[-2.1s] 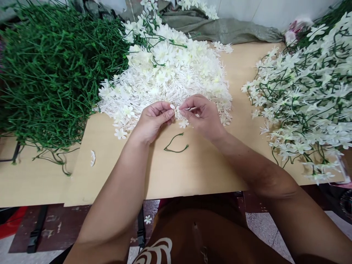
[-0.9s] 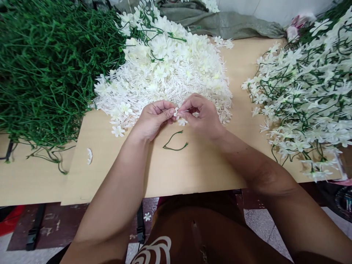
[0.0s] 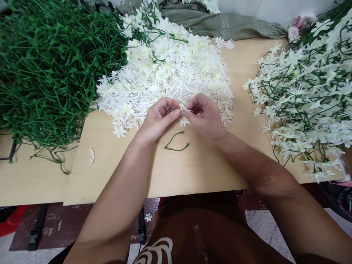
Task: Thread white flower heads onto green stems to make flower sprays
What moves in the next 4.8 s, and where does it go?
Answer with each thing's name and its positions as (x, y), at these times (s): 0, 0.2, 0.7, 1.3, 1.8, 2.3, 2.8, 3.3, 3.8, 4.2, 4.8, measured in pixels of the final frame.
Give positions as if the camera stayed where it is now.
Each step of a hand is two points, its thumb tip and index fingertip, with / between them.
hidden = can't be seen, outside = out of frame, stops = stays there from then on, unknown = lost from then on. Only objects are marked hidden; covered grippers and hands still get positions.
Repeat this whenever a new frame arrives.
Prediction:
forked green stem: (171, 144) (171, 144) (171, 144) (171, 144) (171, 144) (172, 147) (173, 135) stops
white flower head: (183, 109) (181, 110) (178, 110) (178, 109) (179, 112) (194, 114) (188, 119) (192, 118) (192, 117) (190, 117) (189, 120)
left hand: (186, 111)/(179, 108) (189, 114)/(179, 107) (185, 109)/(178, 107) (184, 111)/(173, 109) (181, 111)/(174, 111) (182, 135)/(178, 134) (186, 124)/(182, 124) (188, 123)/(184, 122) (191, 121)/(182, 121) (192, 120)/(184, 121) (189, 123)/(183, 124)
right hand: (177, 111)/(189, 111) (179, 112)/(187, 112) (174, 117)/(183, 112) (176, 113)/(184, 112) (181, 114)/(181, 111) (187, 118)/(191, 114) (189, 120)/(193, 120) (191, 119)/(195, 119) (192, 120)/(196, 118) (188, 122)/(195, 118) (185, 126)/(192, 119)

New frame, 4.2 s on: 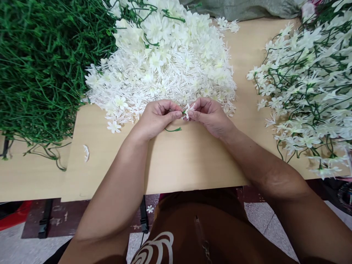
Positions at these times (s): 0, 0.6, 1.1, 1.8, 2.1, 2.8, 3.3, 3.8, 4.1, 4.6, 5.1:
forked green stem: (171, 129) (173, 131) (173, 132) (176, 134) (175, 136) (175, 131) (180, 130) (196, 110) (184, 145) (193, 149) (193, 149)
white flower head: (188, 111) (187, 114) (187, 114) (189, 118) (187, 120) (189, 115) (184, 118) (215, 100) (195, 156) (210, 151) (210, 151)
left hand: (190, 114)/(181, 115) (188, 117)/(181, 118) (187, 117)/(181, 119) (192, 118)/(183, 119) (189, 120)/(182, 120) (195, 112)/(180, 123) (196, 111)/(179, 123) (194, 117)/(190, 113) (196, 139)/(192, 141) (181, 130)/(172, 134) (166, 103)/(169, 102)
right hand: (185, 116)/(194, 112) (183, 121)/(190, 112) (184, 120)/(192, 115) (185, 125)/(194, 116) (183, 125)/(192, 117) (185, 122)/(190, 113) (176, 124)/(188, 116) (210, 101)/(219, 100) (212, 109)/(214, 112) (182, 109)/(179, 104) (186, 97)/(185, 97)

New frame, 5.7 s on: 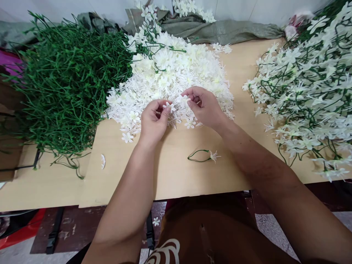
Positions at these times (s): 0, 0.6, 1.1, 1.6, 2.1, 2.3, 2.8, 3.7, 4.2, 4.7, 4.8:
forked green stem: (197, 155) (197, 155) (197, 155) (197, 155) (197, 155) (197, 155) (197, 155) (197, 155) (197, 155) (193, 151) (191, 139)
white flower head: (213, 156) (213, 156) (213, 156) (213, 156) (213, 156) (213, 156) (213, 156) (213, 156) (213, 156) (211, 150) (208, 133)
white flower head: (169, 107) (179, 114) (175, 113) (176, 112) (177, 112) (176, 112) (177, 112) (178, 108) (199, 103) (205, 103) (202, 107)
left hand: (173, 106)/(170, 105) (183, 111)/(178, 112) (181, 110)/(175, 111) (182, 107)/(175, 109) (179, 107)/(177, 105) (180, 106)/(177, 105) (182, 106)/(176, 106) (179, 108)/(174, 108) (205, 144)/(201, 144) (199, 137)/(195, 139) (195, 127)/(189, 127)
right hand: (189, 102)/(183, 100) (183, 104)/(183, 105) (181, 97)/(183, 93) (174, 101)/(183, 104) (180, 109)/(182, 111) (180, 109)/(181, 112) (181, 110)/(181, 115) (181, 108)/(184, 110) (191, 101)/(202, 101) (195, 104)/(207, 102) (195, 106)/(205, 105)

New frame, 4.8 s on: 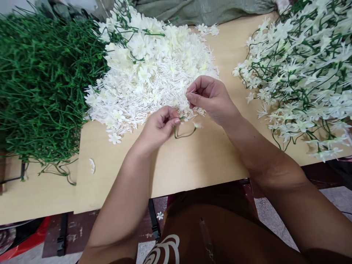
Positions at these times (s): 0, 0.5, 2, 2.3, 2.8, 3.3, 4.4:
forked green stem: (181, 133) (173, 129) (172, 132) (171, 132) (171, 130) (171, 131) (170, 128)
white flower head: (198, 126) (188, 125) (181, 130) (182, 131) (182, 127) (180, 126) (179, 123)
white flower head: (186, 98) (178, 107) (175, 114) (178, 114) (179, 112) (176, 111) (173, 112)
left hand: (183, 121)/(178, 121) (179, 111)/(172, 113) (176, 113)/(169, 118) (179, 112)/(171, 118) (176, 108)/(168, 114) (183, 114)/(174, 114) (171, 116)/(168, 115)
right hand: (177, 97)/(190, 95) (174, 109)/(183, 105) (169, 122)/(178, 115) (176, 118)/(183, 114) (177, 113)/(183, 111) (176, 113)/(179, 107) (167, 113)/(178, 110)

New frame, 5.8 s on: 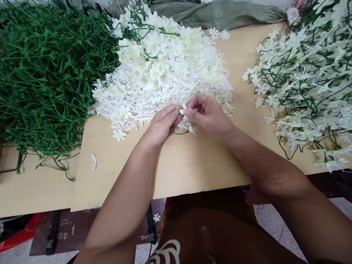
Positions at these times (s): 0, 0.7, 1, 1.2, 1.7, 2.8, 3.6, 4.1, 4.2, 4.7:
forked green stem: (179, 132) (180, 133) (180, 131) (181, 130) (181, 131) (181, 132) (181, 131) (187, 109) hidden hidden
white flower head: (184, 110) (185, 112) (183, 112) (183, 113) (183, 115) (184, 110) (183, 112) (197, 108) hidden hidden
left hand: (189, 109)/(177, 121) (189, 109)/(178, 121) (189, 111)/(177, 122) (188, 111)/(177, 121) (190, 110)/(179, 122) (189, 109)/(179, 123) (190, 108)/(178, 124) (184, 100)/(182, 115) (183, 99)/(183, 113) (187, 109)/(186, 117)
right hand: (178, 115)/(190, 110) (183, 115)/(190, 112) (180, 116)/(188, 112) (178, 117)/(187, 113) (180, 119)/(187, 114) (183, 115)/(187, 112) (179, 118)/(186, 114) (188, 99)/(202, 100) (258, 53)/(264, 60) (243, 69)/(239, 71)

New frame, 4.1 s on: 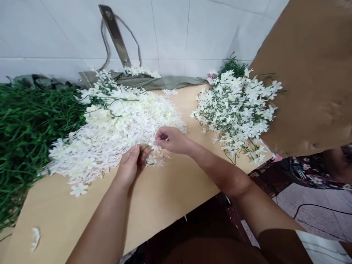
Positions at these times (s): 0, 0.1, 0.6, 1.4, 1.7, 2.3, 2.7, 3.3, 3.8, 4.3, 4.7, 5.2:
left hand: (145, 143)/(147, 154) (144, 143)/(148, 152) (151, 148)/(152, 154) (132, 146)/(137, 149) (133, 146)/(137, 150) (133, 147)/(137, 150) (131, 146)/(136, 147) (130, 145)/(136, 147) (128, 142)/(133, 146) (133, 142)/(129, 146) (133, 144)/(129, 146) (132, 145)/(129, 145)
right hand: (148, 142)/(159, 140) (175, 117)/(182, 117) (177, 120)/(180, 118) (145, 144)/(153, 118) (158, 167)/(163, 140) (144, 122)/(146, 118) (143, 114)/(141, 116) (142, 117)/(141, 118) (137, 133)/(136, 139) (140, 135)/(141, 136) (142, 134)/(142, 135) (131, 141)/(138, 138)

